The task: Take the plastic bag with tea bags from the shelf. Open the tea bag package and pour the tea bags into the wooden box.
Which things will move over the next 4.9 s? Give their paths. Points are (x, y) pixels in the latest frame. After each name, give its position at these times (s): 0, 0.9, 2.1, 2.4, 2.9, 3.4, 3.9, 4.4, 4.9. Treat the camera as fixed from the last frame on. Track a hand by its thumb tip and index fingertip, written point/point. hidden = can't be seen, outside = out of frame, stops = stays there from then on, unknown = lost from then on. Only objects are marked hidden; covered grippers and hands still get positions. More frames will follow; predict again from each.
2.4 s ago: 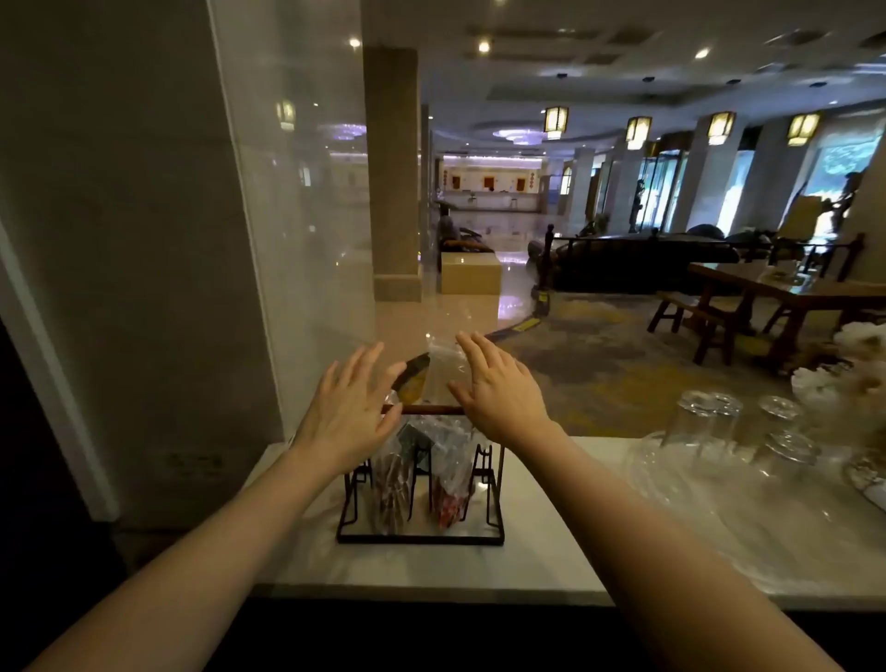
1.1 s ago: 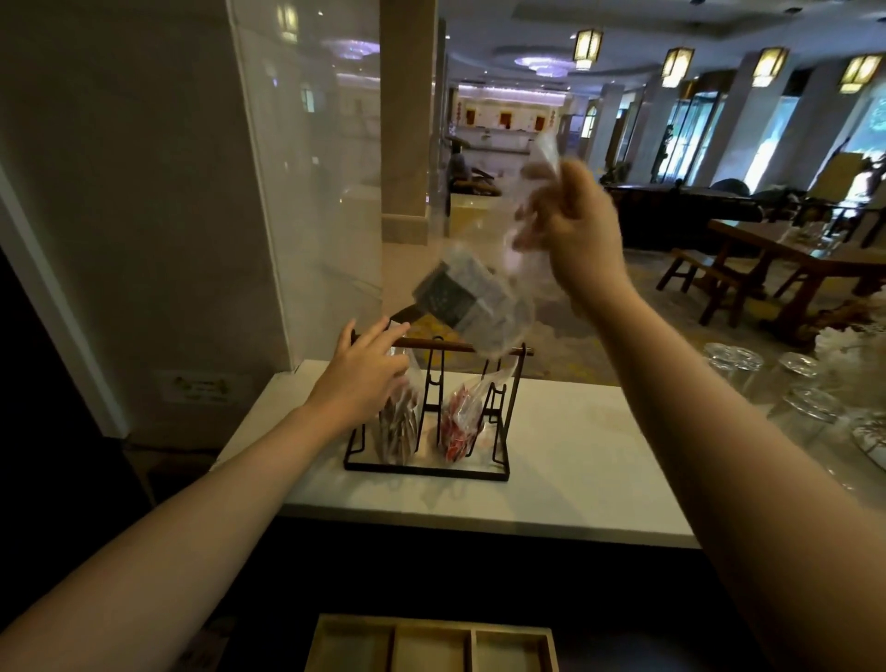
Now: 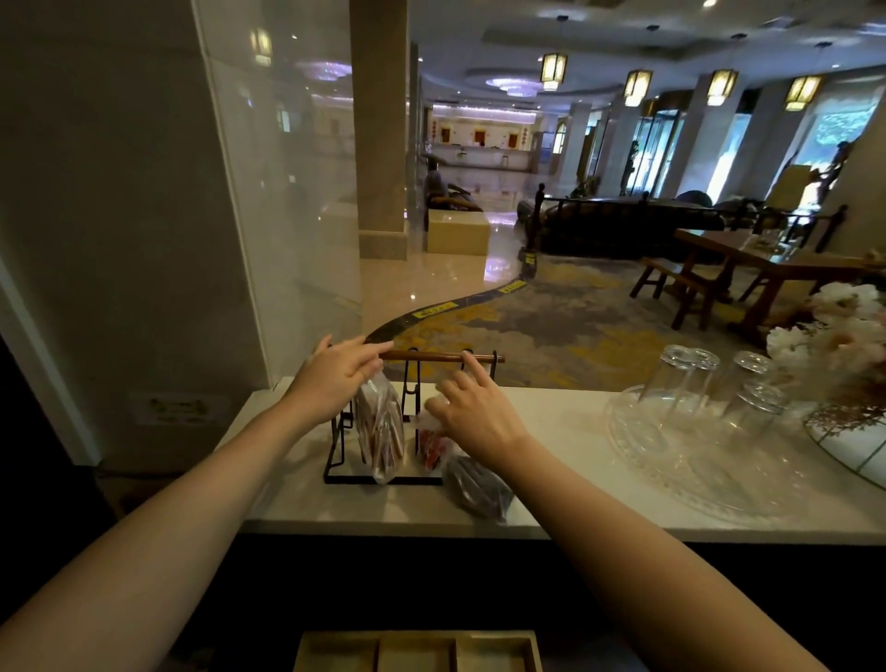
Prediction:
clear plastic bag for green-and-white tea bags: (478, 485) (465, 443) outside outside outside outside hidden hidden hidden
clear plastic bag for red tea bags: (433, 441) (489, 390) outside outside outside outside outside outside outside
clear plastic bag for brown-and-white tea bags: (378, 427) (371, 401) outside outside outside stops
bunch of red tea bags: (433, 446) (481, 405) hidden hidden outside outside outside outside outside
bunch of green-and-white tea bags: (479, 489) (460, 454) outside outside outside outside hidden hidden hidden
bunch of brown-and-white tea bags: (381, 436) (378, 409) outside outside outside outside stops
left hand: (381, 356)/(394, 349) (370, 316)/(362, 333) outside outside outside outside outside outside outside
right hand: (448, 417)/(436, 407) (495, 331)/(489, 353) outside outside outside outside outside outside outside

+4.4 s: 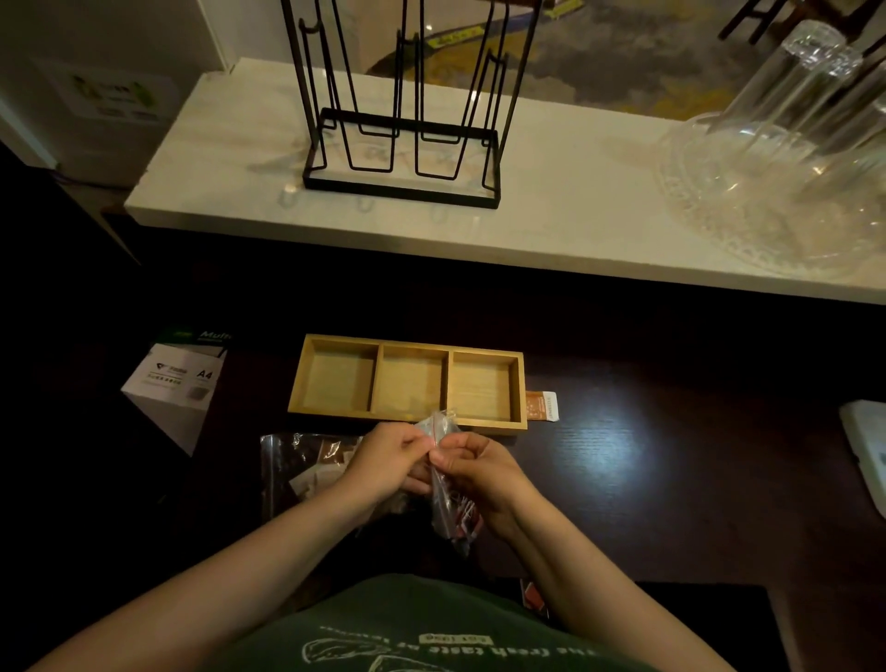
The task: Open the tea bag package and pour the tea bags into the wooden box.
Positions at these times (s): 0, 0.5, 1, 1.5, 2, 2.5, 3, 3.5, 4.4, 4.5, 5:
clear plastic bag for red tea bags: (453, 492) (453, 495) (455, 484) (458, 490) (467, 490) (454, 460) (436, 407) (419, 369) (456, 362) (457, 360) (458, 346)
bunch of red tea bags: (464, 517) (465, 521) (465, 509) (463, 508) (471, 496) (449, 456) (423, 410) (391, 365) (474, 376) (479, 379) (485, 380)
left hand: (430, 438)/(439, 454) (432, 436)/(434, 455) (435, 432)/(438, 461) (442, 428)/(452, 452) (430, 436)/(414, 436) (453, 440)/(451, 460) (395, 389)/(442, 409) (354, 332)/(357, 363) (428, 302)/(401, 342) (428, 299)/(400, 340) (440, 287)/(403, 316)
right hand: (428, 459)/(434, 449) (435, 451)/(430, 453) (453, 433)/(450, 432) (452, 456)/(445, 440) (512, 449)/(505, 444) (443, 466)/(445, 419) (472, 348)/(468, 334) (506, 348)/(498, 338) (519, 371)/(513, 371) stops

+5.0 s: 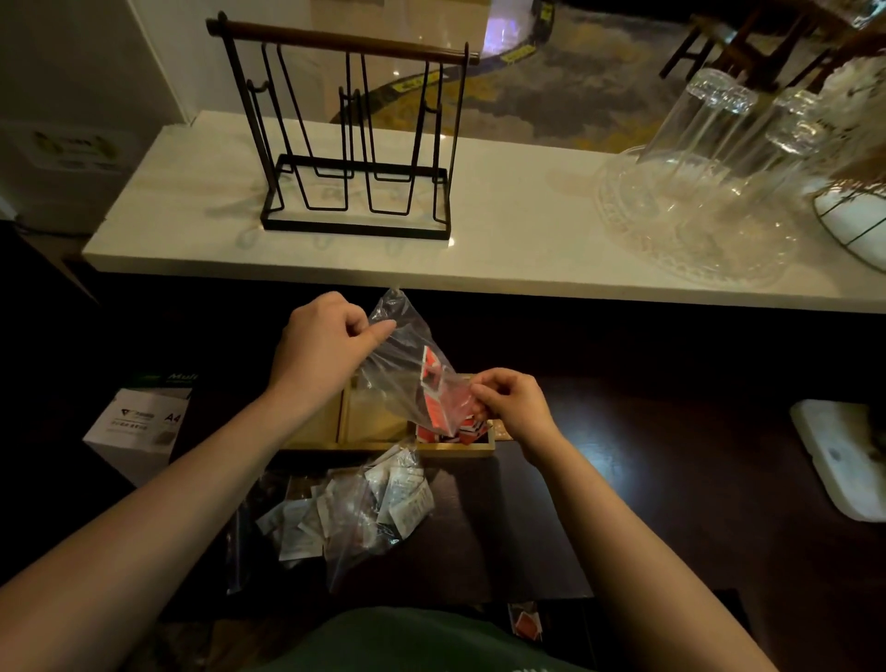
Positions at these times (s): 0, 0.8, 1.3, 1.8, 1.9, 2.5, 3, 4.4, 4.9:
clear plastic bag for green-and-white tea bags: (377, 507) (377, 507) (377, 507) (377, 507) (377, 507) (377, 507) (375, 515) (344, 467) (396, 442)
clear plastic bag for red tea bags: (415, 371) (463, 351) (474, 342) (489, 315) (486, 315) (537, 373) (512, 391) stops
bunch of green-and-white tea bags: (399, 493) (399, 493) (399, 493) (399, 493) (399, 493) (399, 493) (397, 496) hidden (409, 456)
left hand: (391, 316)/(356, 346) (421, 319)/(388, 344) (426, 324)/(398, 341) (466, 295)/(433, 319) (446, 294)/(418, 317) (383, 464)/(369, 461) (347, 503)/(354, 467) (361, 418)/(371, 425) (390, 442)/(389, 445)
right hand: (476, 387)/(468, 388) (489, 391)/(483, 393) (497, 392)/(490, 394) (489, 386)/(483, 385) (492, 388)/(490, 386) (582, 417)/(583, 413) (505, 413)/(520, 392) (348, 417)/(346, 411) (416, 373)/(415, 391)

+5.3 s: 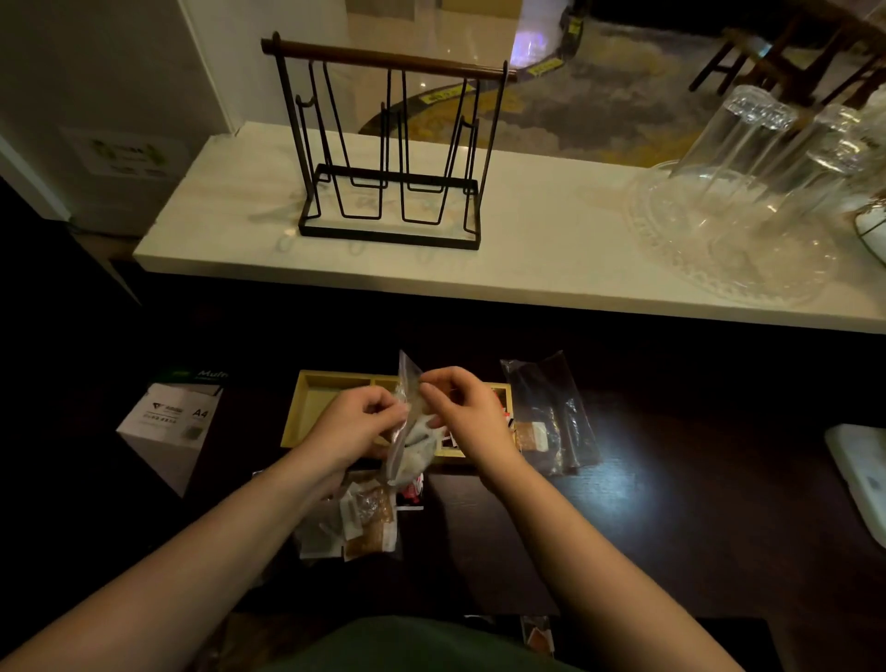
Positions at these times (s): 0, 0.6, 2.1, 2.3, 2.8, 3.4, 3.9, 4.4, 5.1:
clear plastic bag for green-and-white tea bags: (411, 427) (415, 426) (408, 411) (407, 420) (361, 372) (337, 373) (353, 376) (376, 361) (535, 407)
bunch of green-and-white tea bags: (414, 452) hidden (404, 427) (405, 432) (346, 389) (332, 380) (391, 415) stops
left hand: (409, 404)/(407, 420) (418, 393)/(416, 402) (405, 357)/(397, 379) (405, 356)/(398, 383) (329, 382)/(355, 389) (281, 348)/(280, 375) (323, 344)/(301, 366) (320, 338)/(319, 354) (301, 455)/(281, 459)
right hand: (422, 390)/(421, 378) (393, 413)/(398, 371) (401, 403)/(404, 341) (395, 390)/(397, 349) (401, 319)/(401, 319) (423, 386)/(417, 380) (426, 398)/(420, 397) (457, 382)/(458, 383) (563, 451)/(560, 448)

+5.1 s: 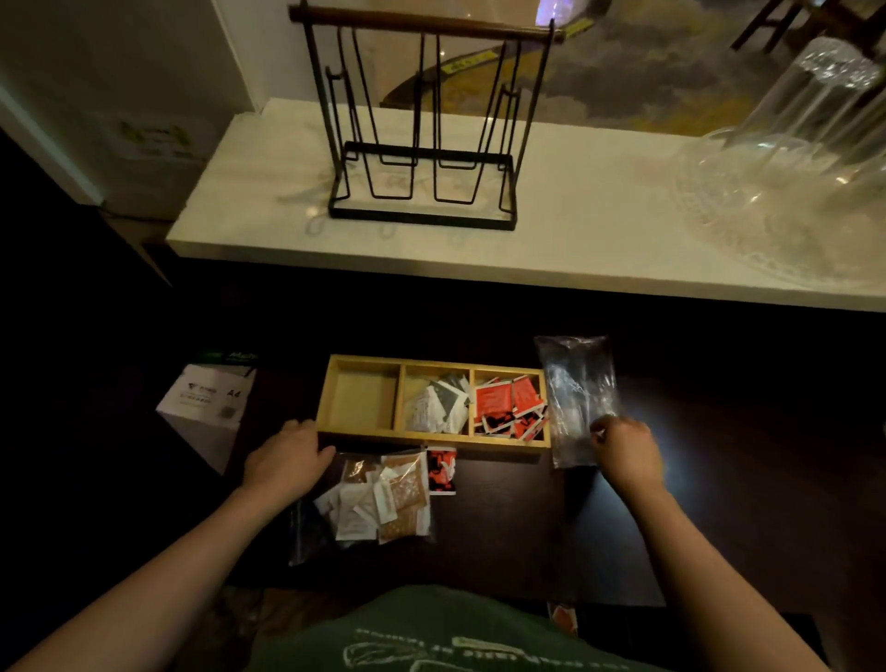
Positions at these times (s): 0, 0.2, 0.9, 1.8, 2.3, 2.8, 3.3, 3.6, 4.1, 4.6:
clear plastic bag for brown-and-white tea bags: (365, 500) (356, 501) (379, 493) (414, 484) (421, 475) (400, 481) (371, 419) (326, 402) (299, 366) (298, 344)
bunch of brown-and-white tea bags: (379, 499) (372, 498) (388, 520) (407, 495) (416, 483) (405, 487) (370, 419) (320, 400) (329, 381) (346, 401)
left hand: (333, 441)/(313, 444) (309, 464)/(284, 470) (386, 462)/(375, 475) (404, 451)/(393, 466) (382, 453)/(370, 463) (364, 412)/(372, 439) (320, 425)/(345, 425) (253, 383)/(260, 404) (234, 294)/(223, 315) (260, 261)/(242, 276)
right hand: (597, 440)/(594, 436) (597, 425)/(614, 423) (357, 494)/(375, 465) (407, 459)/(410, 466) (478, 420)/(468, 417) (384, 434)/(387, 425) (378, 347)/(375, 337) (403, 352)/(393, 340) (373, 363)/(370, 360) (371, 354)/(368, 351)

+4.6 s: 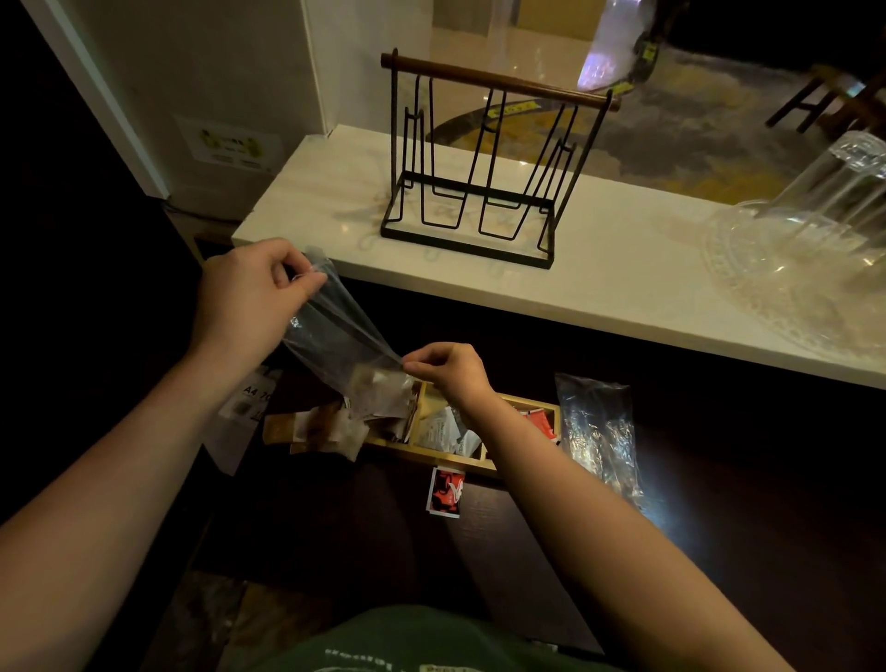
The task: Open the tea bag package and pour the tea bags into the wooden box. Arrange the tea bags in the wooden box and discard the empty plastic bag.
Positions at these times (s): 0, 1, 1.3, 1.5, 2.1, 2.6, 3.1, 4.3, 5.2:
clear plastic bag for brown-and-white tea bags: (346, 346) (379, 379) (402, 426) (405, 459) (575, 413) (602, 443) stops
left hand: (326, 266)/(308, 278) (311, 358)/(308, 364) (340, 403)/(352, 383) (349, 418)/(361, 395) (377, 410)/(387, 379) (316, 430)/(312, 381) (337, 448)/(332, 387) (322, 436)/(331, 419) (290, 419)/(279, 411)
right hand: (404, 366)/(402, 363) (453, 370)/(453, 368) (459, 412)/(467, 385) (473, 450)/(472, 449) (645, 440)/(654, 407) (643, 481)/(652, 471) (426, 400)/(418, 372) (338, 383)/(336, 361) (310, 417)/(318, 395)

